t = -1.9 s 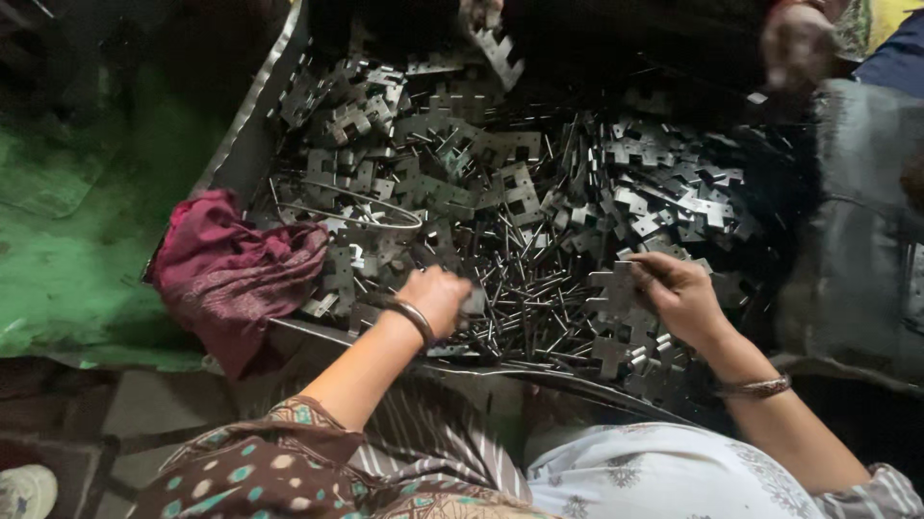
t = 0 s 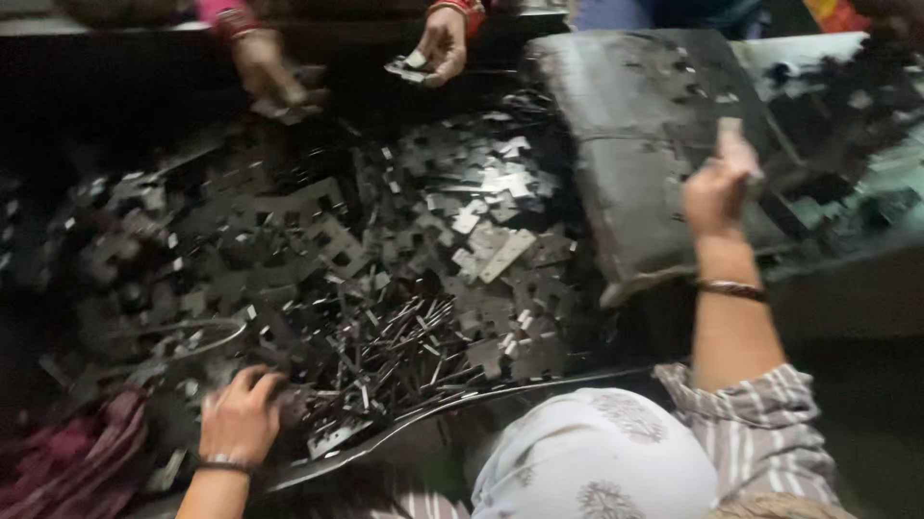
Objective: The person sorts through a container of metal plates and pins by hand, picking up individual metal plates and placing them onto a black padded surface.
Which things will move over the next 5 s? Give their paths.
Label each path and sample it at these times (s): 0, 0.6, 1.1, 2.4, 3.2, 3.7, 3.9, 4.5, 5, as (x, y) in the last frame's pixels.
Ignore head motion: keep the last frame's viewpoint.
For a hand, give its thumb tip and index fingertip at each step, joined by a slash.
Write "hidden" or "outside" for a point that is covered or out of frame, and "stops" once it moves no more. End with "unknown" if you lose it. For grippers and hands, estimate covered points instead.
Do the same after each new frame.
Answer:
notched steel hinge plate: (731, 141) (639, 187) (639, 187) (639, 187) (639, 187) hidden hidden hidden hidden
notched steel hinge plate: (736, 150) (683, 182) (683, 182) (683, 182) hidden hidden hidden hidden hidden
notched steel hinge plate: hidden (200, 391) (325, 380) (553, 166) (572, 189) (583, 203) (583, 203) hidden hidden
notched steel hinge plate: (501, 254) (481, 240) (461, 275) (568, 175) (591, 188) (608, 197) (608, 197) hidden hidden
notched steel hinge plate: hidden hidden hidden hidden (87, 425) (324, 418) (239, 409) (206, 408) (314, 356)
notched steel hinge plate: hidden hidden hidden (496, 257) (456, 257) (440, 293) (437, 302) (386, 306) (327, 356)
left hand: (281, 401)/(277, 374) (154, 353)/(191, 333) (328, 386)/(321, 377) (272, 410)/(244, 367) (29, 418)/(69, 374) (324, 404)/(329, 388) (270, 369)/(274, 361) (281, 354)/(277, 324) (308, 381)/(333, 354)
right hand: (704, 168)/(708, 137) (467, 294)/(424, 268) (463, 262)/(440, 250) (574, 192)/(572, 162) (484, 303)/(452, 278) (456, 275)/(441, 269) (436, 269)/(430, 260) (421, 310)/(383, 257) (381, 380)/(323, 342)

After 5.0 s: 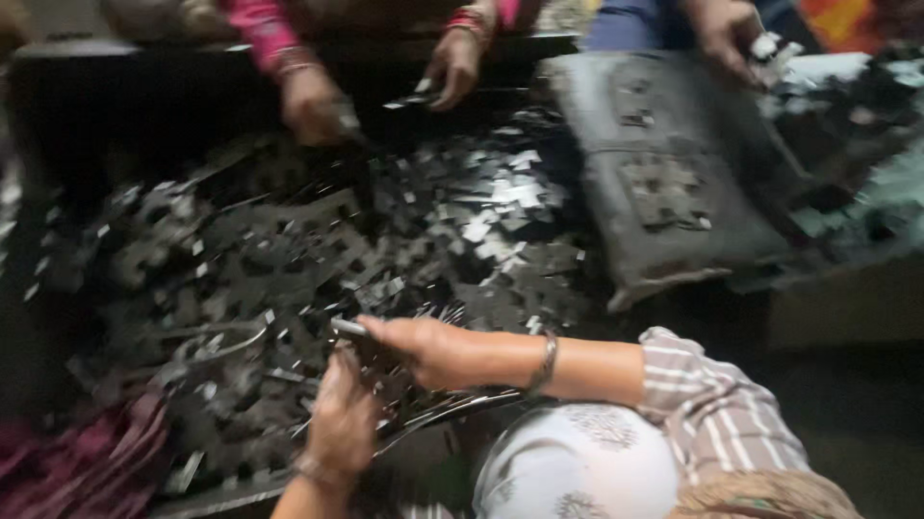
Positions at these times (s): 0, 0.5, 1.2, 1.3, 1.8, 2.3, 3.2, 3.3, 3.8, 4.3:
notched steel hinge plate: (351, 332) (721, 141) (612, 212) (612, 212) (612, 212) (612, 212) hidden hidden hidden hidden
notched steel hinge plate: (361, 334) (733, 145) (644, 200) (644, 200) (644, 200) hidden hidden hidden hidden hidden
notched steel hinge plate: hidden (300, 393) (253, 396) (266, 407) (361, 385) (356, 385) (594, 178) (709, 159) (627, 195) (627, 195)
notched steel hinge plate: hidden hidden hidden (473, 259) (467, 273) (389, 316) (606, 191) (712, 168) (659, 192) (659, 192)
notched steel hinge plate: hidden hidden hidden hidden hidden hidden hidden (323, 306) (268, 347) (395, 351)
left hand: (339, 360)/(363, 338) (289, 400)/(281, 378) (219, 361)/(266, 325) (245, 344)/(297, 317) (363, 377)/(368, 363) (336, 341)/(378, 317) (309, 338)/(315, 309) (335, 336)/(347, 318) (244, 316)/(269, 275) (375, 363)/(379, 356)
right hand: (408, 364)/(356, 323) (715, 173)/(733, 137) (450, 322)/(450, 278) (456, 318)/(459, 281) (483, 260)/(482, 257) (456, 342)/(421, 328) (606, 218)/(609, 183) (707, 193)/(706, 152) (554, 227)/(551, 221) (499, 342)/(477, 313)

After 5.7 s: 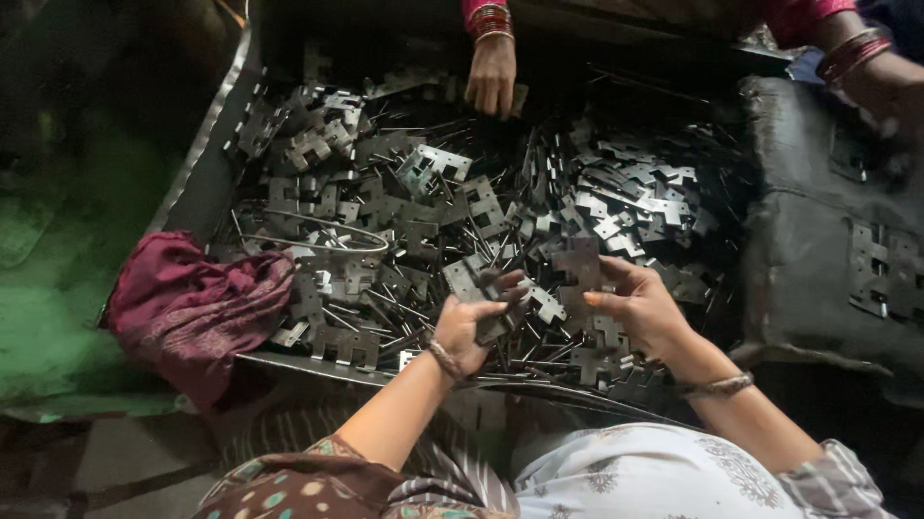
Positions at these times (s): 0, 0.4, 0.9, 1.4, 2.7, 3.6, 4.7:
notched steel hinge plate: (476, 293) (501, 284) (767, 228) (860, 242) (860, 242) hidden hidden
notched steel hinge plate: (580, 275) (514, 276) (776, 244) (888, 245) (888, 245) hidden hidden
notched steel hinge plate: hidden hidden hidden (503, 300) (414, 257) (730, 242) hidden
notched steel hinge plate: hidden hidden hidden hidden (618, 288) (744, 256) hidden
left hand: (499, 304)/(500, 274) (535, 300)/(507, 258) (444, 288)/(450, 263) (502, 310)/(508, 301) (449, 254)/(458, 246) (446, 241)/(448, 221) (458, 249)/(475, 230)
right hand: (585, 299)/(576, 260) (540, 306)/(517, 264) (762, 259)/(780, 219) (670, 264)/(667, 255) (645, 309)/(634, 290) (743, 277)/(743, 237) (628, 300)/(611, 284)

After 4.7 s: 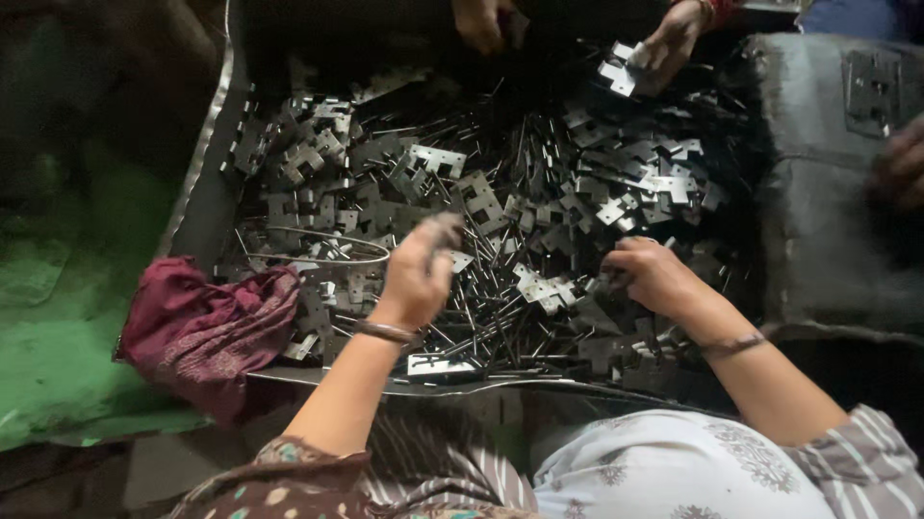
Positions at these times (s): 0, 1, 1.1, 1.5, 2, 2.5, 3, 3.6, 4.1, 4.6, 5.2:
notched steel hinge plate: (437, 245) (420, 257) (451, 281) (537, 258) (913, 170) (858, 203) (858, 203) hidden hidden hidden hidden
notched steel hinge plate: (612, 281) (619, 257) (584, 255) (557, 262) (915, 184) (872, 208) (872, 208) hidden hidden hidden hidden
notched steel hinge plate: hidden hidden hidden hidden (473, 248) (436, 258) (482, 283) (513, 269) (686, 220) (815, 169) hidden
notched steel hinge plate: hidden hidden hidden hidden hidden (613, 253) (605, 280) (530, 273) (699, 234) (823, 180) hidden
left hand: (443, 247)/(458, 227) (460, 257)/(471, 248) (469, 267)/(475, 252) (547, 278)/(550, 274) (480, 268)/(475, 266) (416, 245)/(423, 215) (476, 288)/(480, 283) (512, 253)/(523, 259) (453, 275)/(466, 262) (508, 316)/(519, 289) (456, 282)/(474, 238)
right hand: (625, 285)/(607, 270) (616, 262)/(610, 237) (591, 277)/(585, 236) (573, 298)/(561, 244) (904, 229)/outside (608, 287)/(576, 274) (626, 281)/(602, 264) (553, 303)/(540, 260) (702, 250)/(692, 227) (780, 220)/(789, 186) (644, 291)/(618, 280)

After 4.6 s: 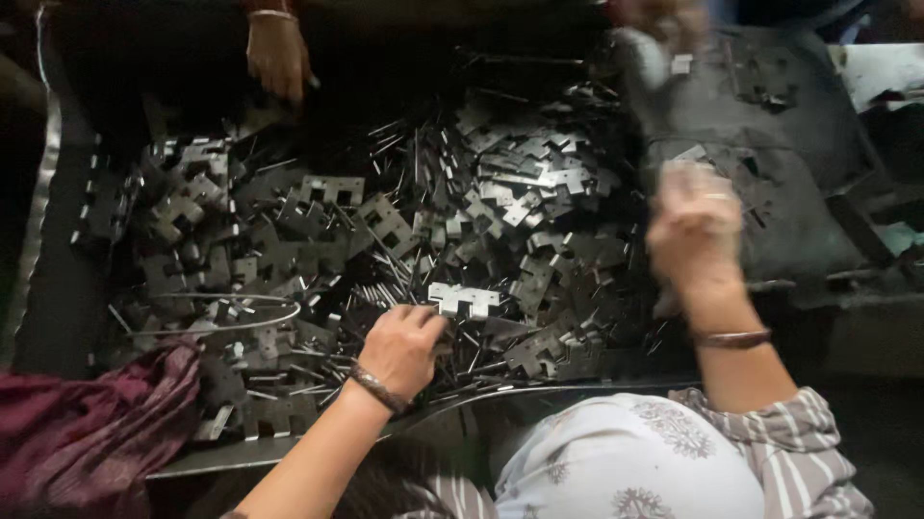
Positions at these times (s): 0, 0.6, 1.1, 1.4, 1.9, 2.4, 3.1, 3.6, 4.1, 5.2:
notched steel hinge plate: hidden (361, 284) (405, 321) (341, 304) (355, 293) (442, 300) (768, 190) (768, 190) (768, 190) hidden
notched steel hinge plate: hidden (541, 287) (572, 268) (531, 285) (518, 266) (465, 299) (785, 193) (785, 193) (785, 193) hidden
notched steel hinge plate: hidden hidden hidden hidden hidden hidden hidden (347, 291) (368, 314) (411, 318)
notched steel hinge plate: hidden hidden hidden hidden hidden hidden hidden (471, 289) (557, 242) (425, 321)
left hand: (434, 343)/(440, 314) (373, 319)/(384, 271) (394, 335)/(409, 310) (371, 317)/(373, 292) (380, 285)/(389, 285) (450, 325)/(437, 294) (440, 314)/(433, 305) (359, 308)/(349, 291) (381, 325)/(371, 288) (393, 283)/(433, 282)
right hand: (670, 211)/(673, 179) (568, 291)/(543, 285) (593, 236)/(568, 239) (539, 274)/(516, 252) (523, 274)/(520, 253) (500, 307)/(486, 272) (587, 224)/(581, 223) (502, 315)/(479, 292) (545, 242)/(539, 223) (445, 342)/(422, 308)

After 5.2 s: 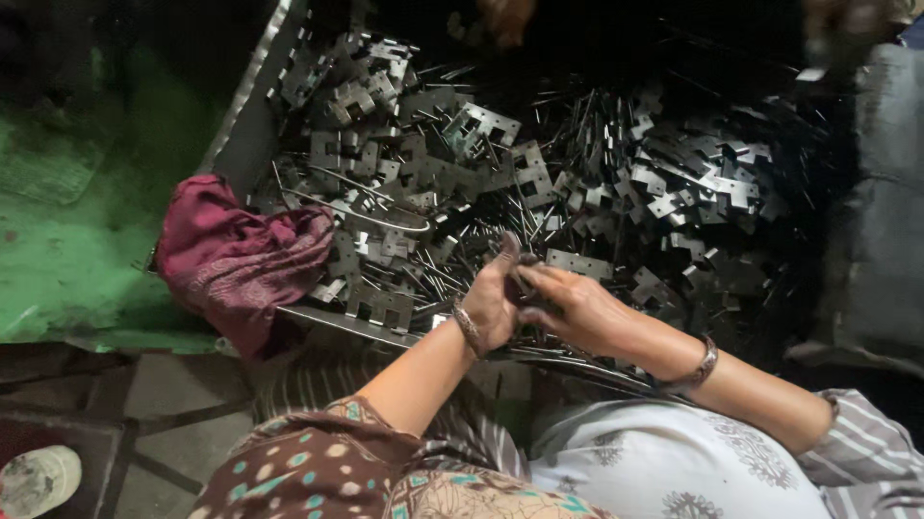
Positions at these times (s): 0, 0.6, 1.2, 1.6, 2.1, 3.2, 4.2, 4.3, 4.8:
notched steel hinge plate: (513, 274) (806, 172) outside outside outside hidden hidden hidden hidden
notched steel hinge plate: (525, 281) (816, 189) outside outside outside hidden hidden hidden hidden
shiny notched hinge plate: (454, 344) (454, 344) (466, 340) (469, 317) (472, 289) (442, 258) (524, 288) (522, 297) (495, 289)
shiny notched hinge plate: (579, 267) (579, 267) (579, 267) (564, 275) (528, 251) (575, 280) (618, 258) (632, 271) (603, 277)
left hand: (496, 238)/(531, 249) (431, 324)/(429, 314) (446, 346)/(467, 298) (451, 333)/(474, 293) (467, 310)/(479, 262) (442, 295)/(449, 241) (512, 301)/(509, 292) (505, 308)/(506, 300) (477, 297)/(487, 283)
right hand: (531, 309)/(519, 270) (802, 222)/(830, 184) (625, 271)/(614, 237) (566, 290)/(557, 256) (544, 267)/(524, 232) (587, 289)/(574, 274) (644, 295)/(642, 261) (650, 274)/(635, 266) (609, 277)/(602, 263)

